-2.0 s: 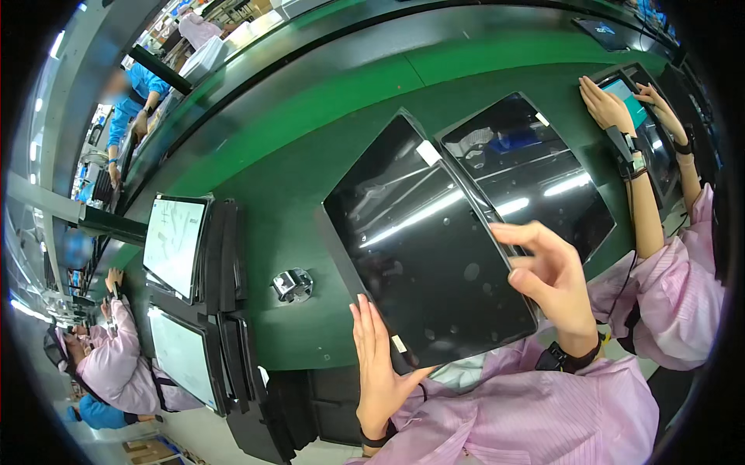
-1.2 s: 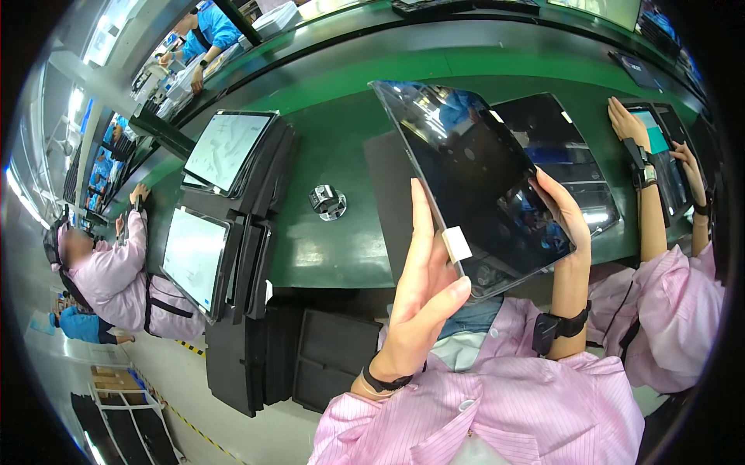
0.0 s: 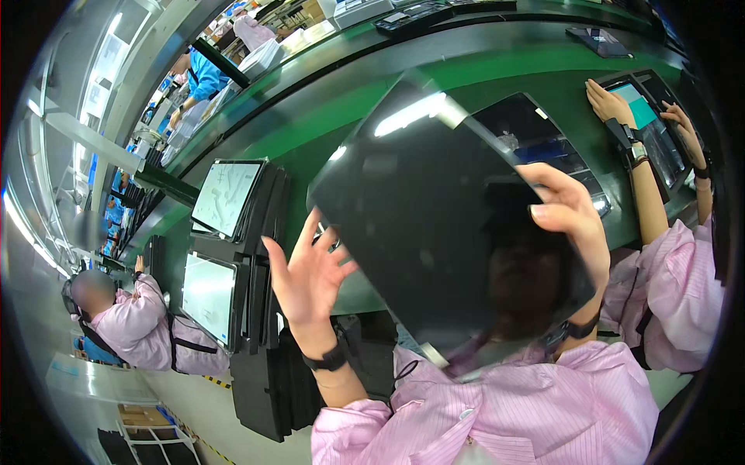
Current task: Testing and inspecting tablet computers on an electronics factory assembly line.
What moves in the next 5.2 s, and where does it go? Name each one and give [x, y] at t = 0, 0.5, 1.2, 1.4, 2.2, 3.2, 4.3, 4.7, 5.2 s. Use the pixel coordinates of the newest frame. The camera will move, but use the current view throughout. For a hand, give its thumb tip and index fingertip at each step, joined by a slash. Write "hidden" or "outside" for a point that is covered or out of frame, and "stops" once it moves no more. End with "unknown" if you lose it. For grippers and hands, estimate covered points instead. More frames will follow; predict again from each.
dark-screen tablet with grey back and clear film: [448, 227] [403, 212] [457, 224] [454, 225] [450, 225] [457, 235] [468, 251] [466, 252] [424, 246]
left hand: [256, 242]/[327, 203] [413, 301]/[364, 260] [404, 328]/[427, 274] [414, 331]/[427, 272] [440, 338]/[392, 267] [412, 347]/[421, 293] [420, 387]/[414, 311] [411, 381]/[414, 309] [353, 243]/[369, 230]
right hand: [539, 216]/[510, 180] [544, 178]/[495, 161] [509, 172]/[496, 167] [506, 172]/[494, 166] [500, 172]/[491, 170] [507, 176]/[496, 164] [527, 196]/[516, 171] [520, 197]/[510, 171] [454, 209]/[448, 180]

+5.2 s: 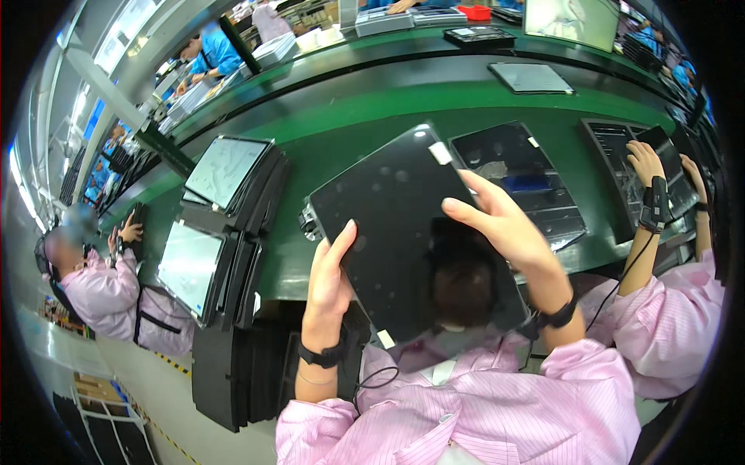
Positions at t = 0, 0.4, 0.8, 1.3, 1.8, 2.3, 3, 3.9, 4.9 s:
dark-screen tablet with grey back and clear film: [417, 238] [417, 239] [419, 227] [420, 227] [399, 245] [385, 245] [398, 247] [566, 301] [539, 273]
tablet with lit white screen: [531, 78] [521, 75] [519, 74] [351, 59] [210, 177] [209, 182] stops
left hand: [351, 226]/[367, 218] [365, 219]/[366, 217] [388, 221]/[371, 204] [381, 219]/[369, 203] [374, 222]/[363, 208] [372, 221]/[362, 205] [311, 257]/[300, 248] [414, 279]/[432, 320] [349, 244]/[379, 280]
right hand: [449, 206]/[445, 184] [483, 88]/[495, 68] [509, 86]/[507, 70] [406, 61]/[384, 51] [242, 169]/[220, 182] [240, 175]/[213, 190] [464, 216]/[469, 210] [482, 197]/[490, 264] [490, 152]/[514, 211]

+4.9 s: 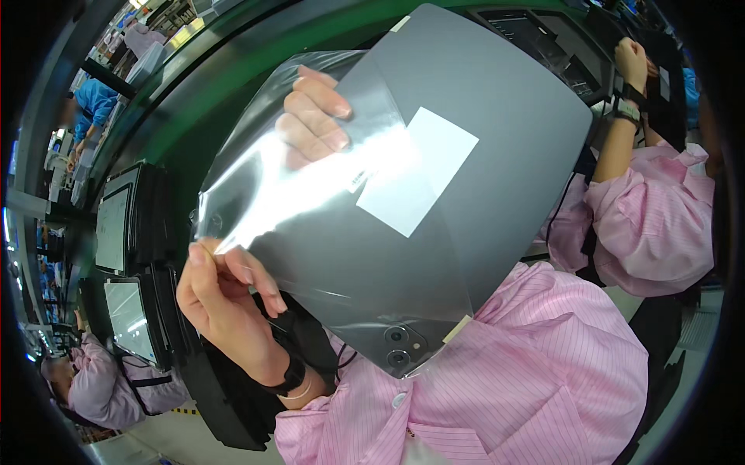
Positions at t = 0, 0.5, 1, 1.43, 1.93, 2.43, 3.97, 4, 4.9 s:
dark-screen tablet with grey back and clear film: [436, 192] [477, 231] [194, 268] [117, 178] [170, 189] [208, 241] [288, 183] [283, 190] [207, 355]
left hand: [185, 250]/[238, 273] [331, 460]/[320, 432] unknown
right hand: [321, 67]/[365, 124] [363, 6]/[369, 83] outside/[308, 72] [166, 230]/[141, 145] [390, 176]/[388, 156] [395, 347]/[316, 236] [290, 126]/[299, 125] [287, 123]/[297, 123] [235, 32]/[246, 40]

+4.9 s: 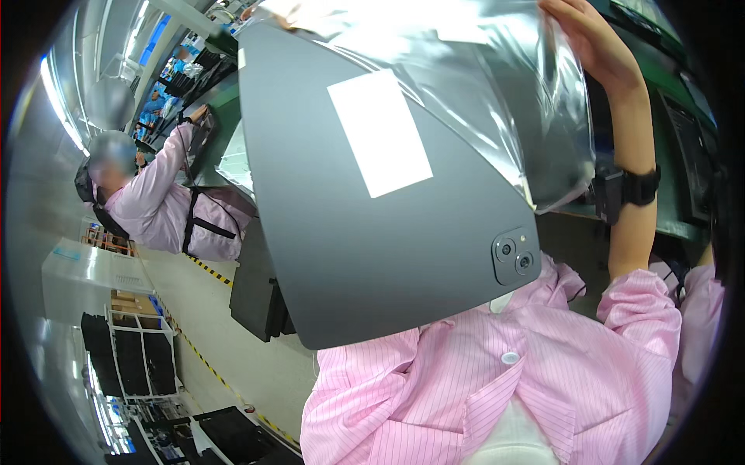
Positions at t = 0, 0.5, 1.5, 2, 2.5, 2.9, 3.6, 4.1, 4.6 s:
dark-screen tablet with grey back and clear film: [378, 198] [498, 104] [496, 112] [495, 114] [500, 114] [558, 89] [524, 89] [508, 179] [488, 151]
left hand: outside/[308, 14] outside [399, 51]/[418, 48] [430, 51]/[429, 59] [420, 55]/[439, 56] [388, 45]/[431, 47] [417, 0]/[456, 31] [384, 194]/[440, 178] [438, 176]/[435, 142]
right hand: [554, 5]/[555, 15] [629, 208]/[645, 202] [584, 186]/[540, 112] [561, 210]/[532, 113] [563, 230]/[536, 126] [595, 130]/[601, 117] [580, 111]/[563, 101] [593, 74]/[586, 96] [590, 92]/[606, 85]

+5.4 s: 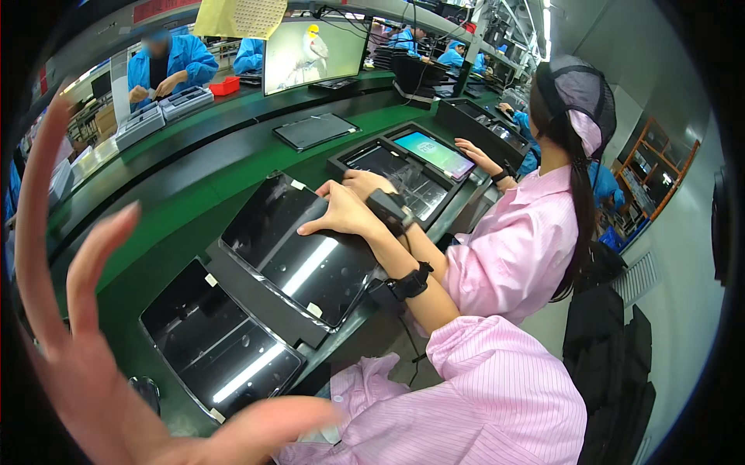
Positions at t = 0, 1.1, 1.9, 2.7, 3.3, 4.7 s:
dark-screen tablet with grey back and clear film: [300, 246] [301, 256] [251, 333] [337, 312] [333, 313] [236, 351]
left hand: [223, 397]/[140, 220] outside/[91, 395] [225, 432]/[240, 437] [240, 438]/[254, 446] [294, 442]/[293, 437] [165, 403]/[153, 359]
right hand: [303, 232]/[322, 195] [339, 218]/[336, 183] [316, 245]/[295, 238] [289, 324]/[295, 343] [272, 290]/[278, 317] [277, 266]/[267, 266]

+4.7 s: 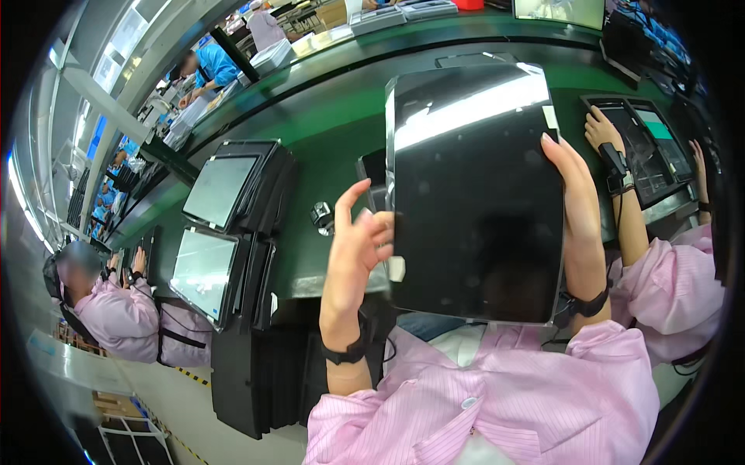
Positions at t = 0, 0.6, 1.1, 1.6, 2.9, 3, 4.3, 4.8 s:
dark-screen tablet with grey back and clear film: [475, 198] [442, 259] [434, 257] [443, 246] [522, 198] [521, 197] [526, 203] [523, 204]
tablet with lit white screen: [475, 59] [475, 59] [475, 59] [475, 59] [419, 86] [419, 87] [401, 60] [424, 109]
left hand: [366, 217]/[373, 180] [386, 256]/[385, 258] [379, 258]/[379, 254] [389, 245]/[382, 231] [370, 86]/[347, 101] [372, 85]/[351, 101] [362, 55]/[352, 62] [337, 146]/[346, 146]
right hand: [540, 144]/[530, 142] [546, 170]/[463, 157] [523, 168]/[452, 161] [526, 154]/[478, 151] [560, 136]/[539, 130] [560, 137]/[539, 130] [563, 133]/[542, 122] [559, 130]/[538, 120]

